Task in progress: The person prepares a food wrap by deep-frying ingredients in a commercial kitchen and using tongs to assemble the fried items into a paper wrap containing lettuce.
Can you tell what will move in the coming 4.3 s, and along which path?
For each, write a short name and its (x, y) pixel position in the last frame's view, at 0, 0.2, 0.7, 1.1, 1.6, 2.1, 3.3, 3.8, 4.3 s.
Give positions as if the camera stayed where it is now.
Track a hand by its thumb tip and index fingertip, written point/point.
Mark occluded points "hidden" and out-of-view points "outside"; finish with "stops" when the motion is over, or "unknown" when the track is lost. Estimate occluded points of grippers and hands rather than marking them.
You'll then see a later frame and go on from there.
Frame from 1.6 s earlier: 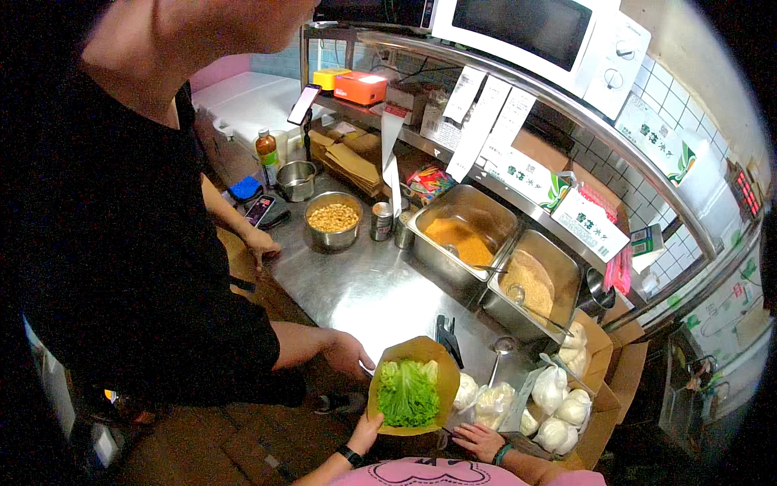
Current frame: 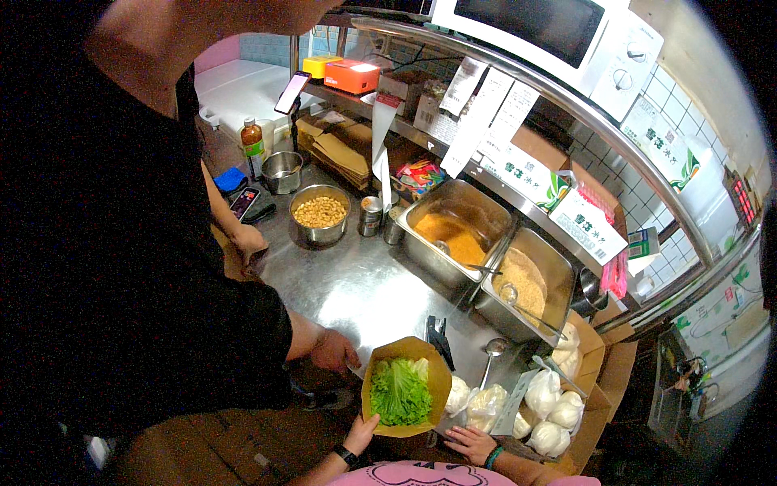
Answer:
brown paper bowl with lettuce: (406, 388) (405, 387) (405, 384) (405, 384) (405, 380) (405, 379) outside outside outside
left hand: (377, 414)/(378, 409) (378, 415)/(379, 407) (379, 414)/(379, 406) (379, 414)/(379, 406) (376, 412)/(377, 404) (378, 411)/(376, 401) outside outside outside

